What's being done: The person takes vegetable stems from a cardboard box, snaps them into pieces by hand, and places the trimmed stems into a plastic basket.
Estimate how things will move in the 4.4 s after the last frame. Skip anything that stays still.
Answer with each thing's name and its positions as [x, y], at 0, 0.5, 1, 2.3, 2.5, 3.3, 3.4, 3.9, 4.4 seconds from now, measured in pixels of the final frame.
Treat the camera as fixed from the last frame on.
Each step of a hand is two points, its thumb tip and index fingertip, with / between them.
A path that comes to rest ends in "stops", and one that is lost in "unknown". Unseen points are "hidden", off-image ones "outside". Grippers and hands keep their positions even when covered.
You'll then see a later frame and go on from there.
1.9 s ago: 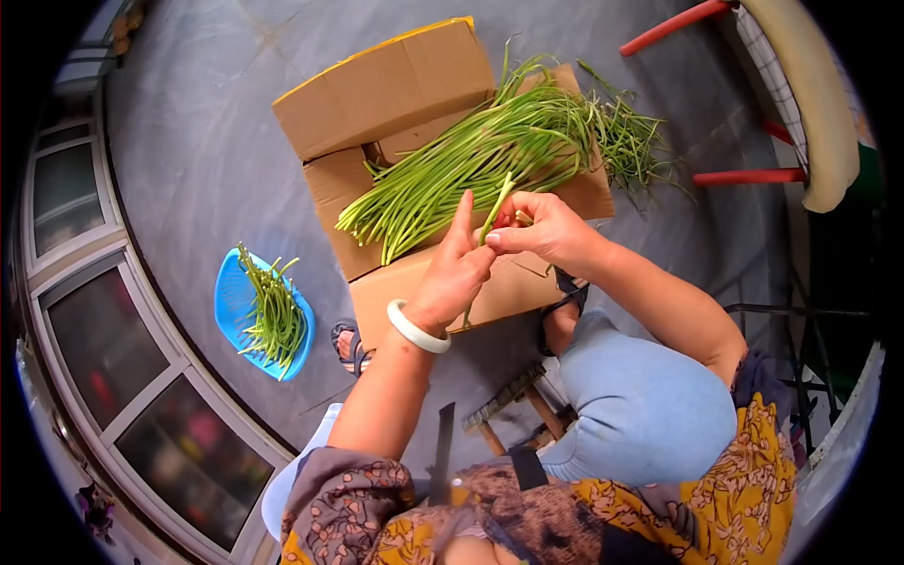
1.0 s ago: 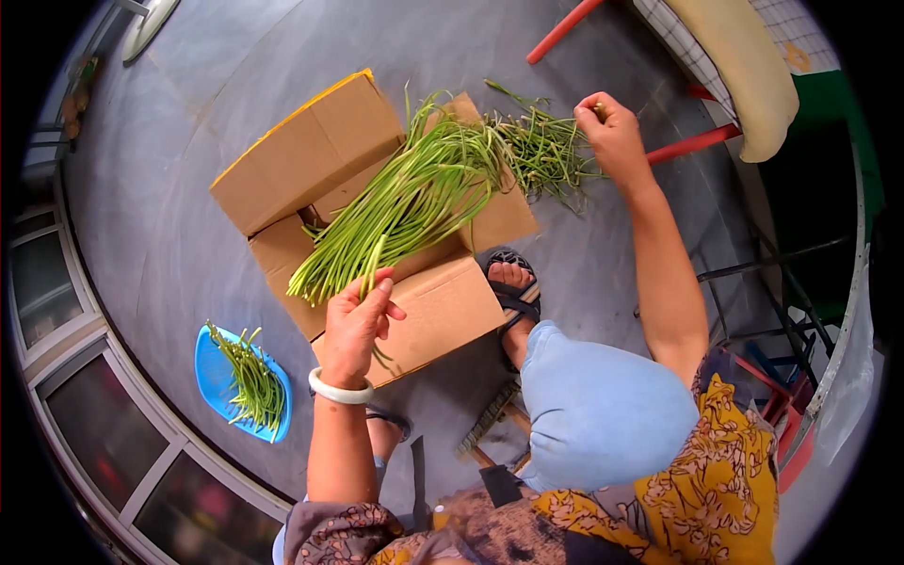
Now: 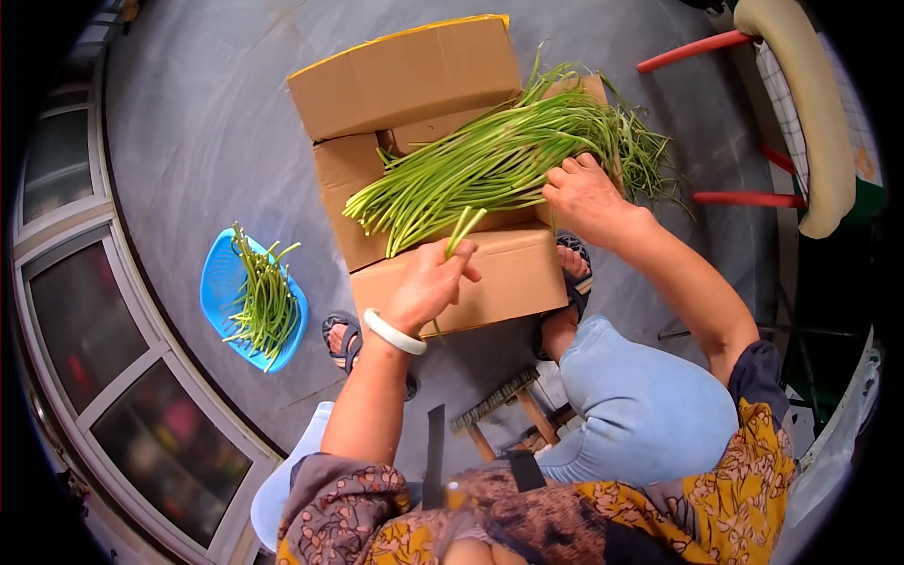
bunch of green garlic stems: [448, 257] [493, 242] [519, 247] [501, 223] [502, 213] [437, 227] [441, 228] [479, 223] [480, 228]
left hand: [472, 244]/[475, 251] [523, 232]/[522, 237] [546, 239]/[547, 250] [528, 215]/[524, 219] [526, 207]/[519, 212] [464, 190]/[469, 203] [471, 193]/[474, 204] [519, 205]/[521, 222] [518, 210]/[518, 229]
right hand: [560, 204]/[558, 200] [560, 221]/[559, 219] [566, 191]/[567, 195] [552, 214]/[553, 209] [552, 204]/[550, 201] [556, 189]/[552, 180] [558, 185]/[551, 178] [560, 201]/[557, 194] [562, 205]/[563, 206]

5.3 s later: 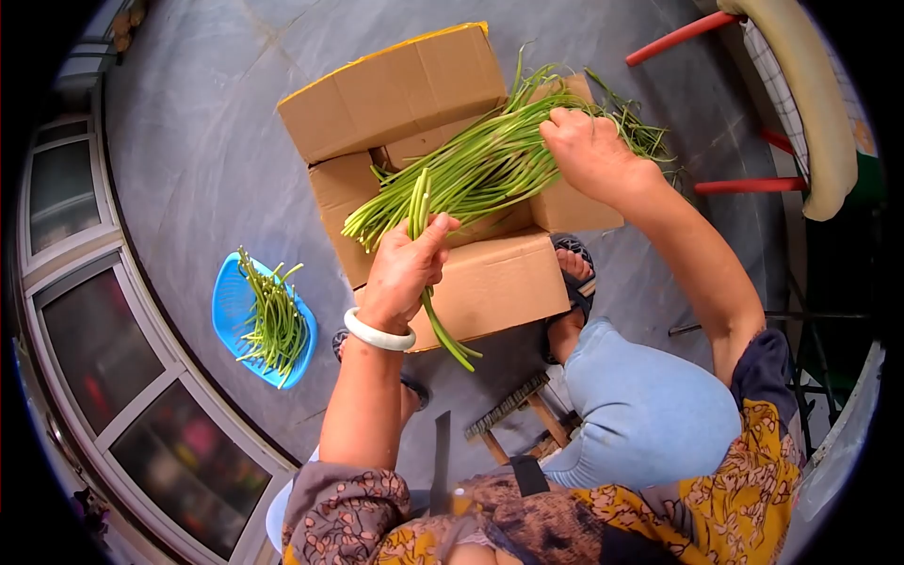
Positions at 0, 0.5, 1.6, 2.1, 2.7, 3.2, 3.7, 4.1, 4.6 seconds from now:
bunch of green garlic stems: [418, 254] [435, 241] [537, 245] [553, 288] [180, 389] [259, 326] [264, 320] hidden hidden
left hand: [445, 218]/[454, 230] [458, 206]/[473, 215] [594, 234]/[575, 255] [588, 280]/[575, 291] [131, 351]/[151, 354] [267, 293]/[259, 302] [276, 297]/[256, 289] [365, 223]/[357, 203] [478, 146]/[475, 134]
right hand: [570, 146]/[560, 142] [587, 144]/[589, 141] [650, 184]/[645, 178] [637, 135]/[628, 141] [616, 151]/[607, 153] [607, 161]/[598, 163] [668, 131]/[666, 129] [659, 140]/[666, 121] [656, 148]/[651, 139]

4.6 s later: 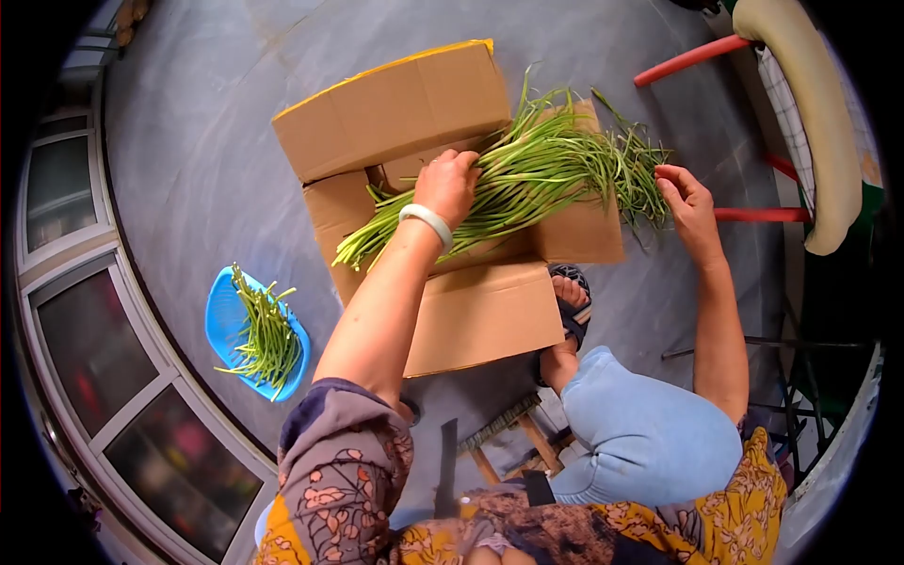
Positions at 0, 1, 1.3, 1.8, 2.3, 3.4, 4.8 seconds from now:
bunch of green garlic stems: [459, 172] [484, 188] [505, 206] [483, 214] [474, 227] [472, 246] [482, 263]
left hand: [477, 171]/[475, 158] [507, 170]/[519, 176] [527, 186]/[532, 195] [502, 216]/[496, 227] [496, 220]/[495, 229] [485, 229]/[486, 240] [512, 260]/[504, 272]
right hand: [661, 180]/[656, 170] [591, 197]/[575, 188] [567, 164]/[558, 168] [630, 153]/[642, 124] [576, 213]/[577, 222] [612, 165]/[609, 187] [655, 152]/[633, 160]

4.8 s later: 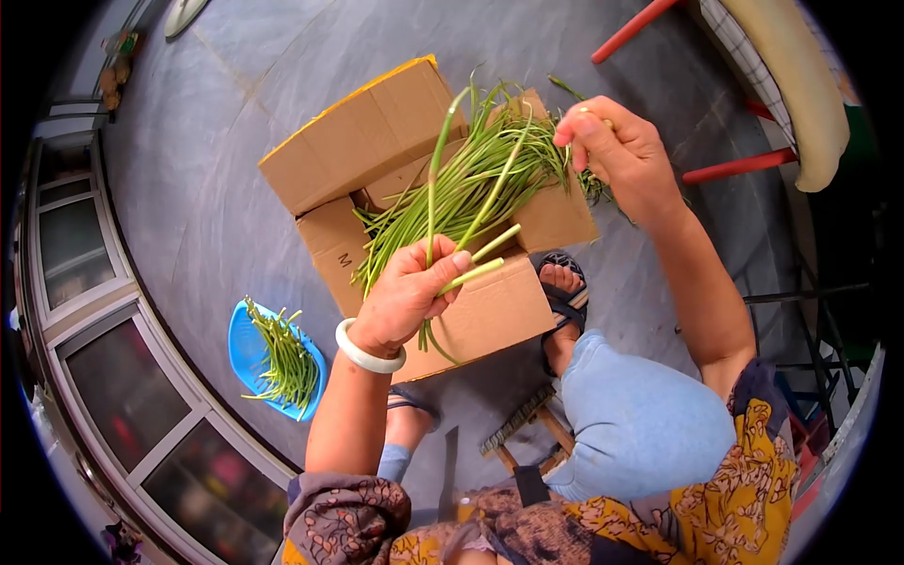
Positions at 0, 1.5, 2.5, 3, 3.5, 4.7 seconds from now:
bunch of green garlic stems: [438, 261] [425, 288] [453, 313] [492, 332] [354, 310] [245, 372]
left hand: [465, 255]/[462, 267] [451, 271]/[456, 283] [487, 304]/[491, 307] [511, 311]/[514, 319] [305, 255]/[356, 251] [246, 347]/[243, 353]
right hand: [574, 122]/[558, 136] [531, 207]/[539, 214] [523, 247]/[520, 242] [523, 255]/[519, 248] [620, 133]/[613, 132] [600, 178]/[596, 165]

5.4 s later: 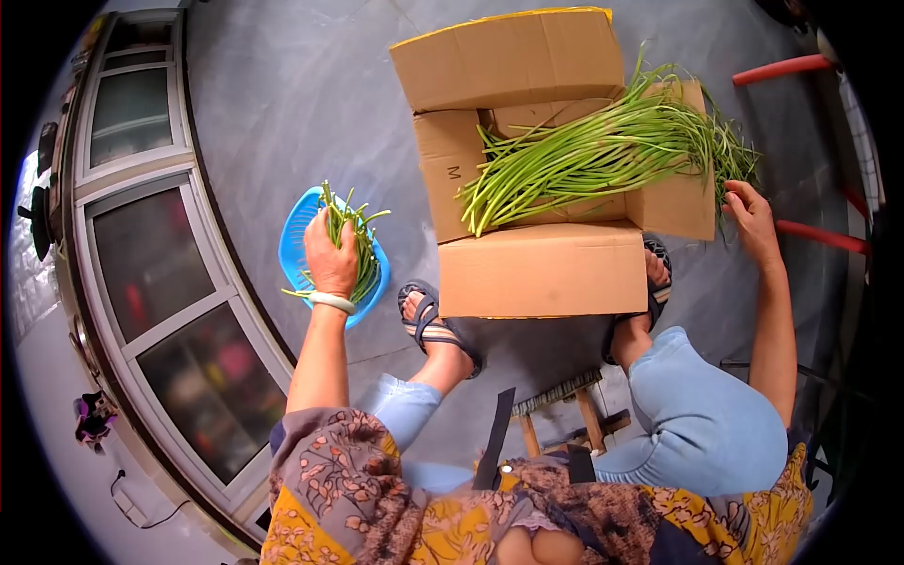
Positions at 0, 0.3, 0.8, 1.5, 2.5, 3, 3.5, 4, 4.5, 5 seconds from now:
bunch of green garlic stems: hidden hidden [497, 133] [604, 219] [549, 138] [591, 160] [607, 183] [629, 232] [608, 253] [619, 265]
left hand: [350, 223]/[329, 209] [509, 174]/[508, 159] [529, 135]/[526, 133] [618, 226]/[621, 216] [568, 137]/[562, 127] [606, 158]/[612, 167] [618, 185]/[625, 199] [650, 218]/[656, 234] [635, 244]/[636, 263] [645, 256]/[647, 276]
right hand: [729, 193]/[724, 182] [729, 195]/[725, 186] [741, 193]/[736, 184] [661, 241]/[668, 239] [678, 228]/[674, 225] [709, 194]/[704, 182] [697, 193]/[698, 186] [728, 175]/[721, 184] [682, 229]/[682, 228] [660, 229]/[670, 230]

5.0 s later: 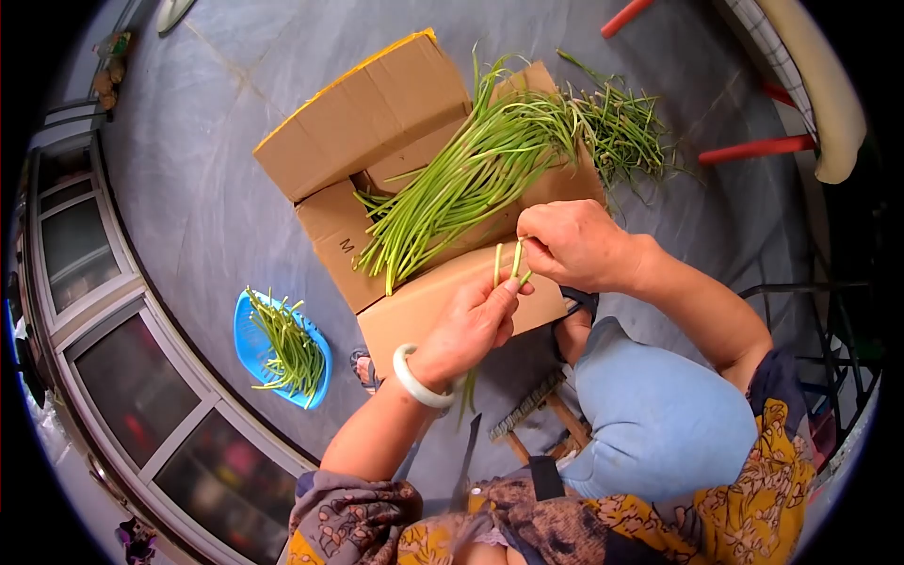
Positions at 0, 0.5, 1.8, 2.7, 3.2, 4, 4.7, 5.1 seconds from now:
bunch of green garlic stems: [494, 297] [439, 281] [402, 188] [454, 243] [464, 254] [451, 298] [478, 301] [476, 303]
left hand: [517, 280]/[532, 294] [452, 258]/[472, 266] [427, 170]/[427, 178] [474, 218]/[472, 227] [480, 220]/[481, 233] [474, 278]/[486, 291] [493, 265]/[511, 277] [495, 283]/[509, 296]
right hand: [529, 244]/[541, 239] [622, 127]/[617, 108] [595, 155]/[584, 136] [511, 198]/[526, 208] [562, 189]/[571, 226] [533, 256]/[538, 253] [534, 226]/[535, 244] [547, 186]/[537, 175]

